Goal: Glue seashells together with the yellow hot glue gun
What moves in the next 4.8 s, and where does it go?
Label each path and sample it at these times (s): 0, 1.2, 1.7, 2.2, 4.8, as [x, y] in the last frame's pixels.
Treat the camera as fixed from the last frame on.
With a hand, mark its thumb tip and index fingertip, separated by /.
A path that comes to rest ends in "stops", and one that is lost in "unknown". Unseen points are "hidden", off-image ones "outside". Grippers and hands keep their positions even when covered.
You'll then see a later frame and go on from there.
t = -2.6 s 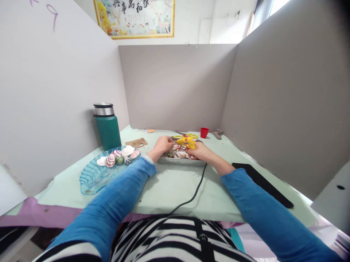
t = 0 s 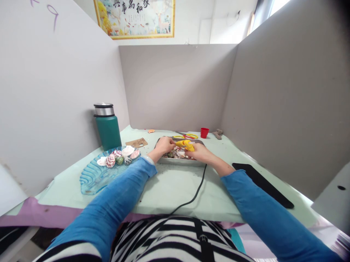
yellow hot glue gun: [186, 144] [196, 137] [196, 136] [196, 136] [200, 135]
right hand: [186, 154]/[185, 153] [188, 145]/[192, 146] unknown

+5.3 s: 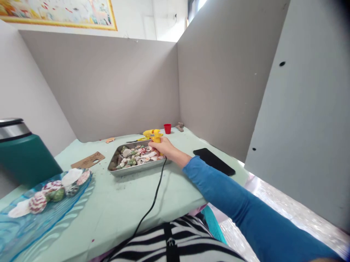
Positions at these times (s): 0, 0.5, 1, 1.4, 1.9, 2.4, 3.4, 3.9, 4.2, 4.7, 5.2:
small seashell: hidden hidden hidden hidden hidden [143, 152] [146, 146] [142, 143] [135, 144] stops
right hand: [151, 145]/[153, 146] [153, 140]/[155, 141] [151, 144]/[153, 144] [150, 146]/[152, 146] [150, 146]/[152, 147] [150, 146]/[151, 146] [149, 143]/[151, 140] [149, 142]/[154, 145] [145, 148]/[151, 150] [147, 150]/[148, 149] [145, 151]/[147, 150]

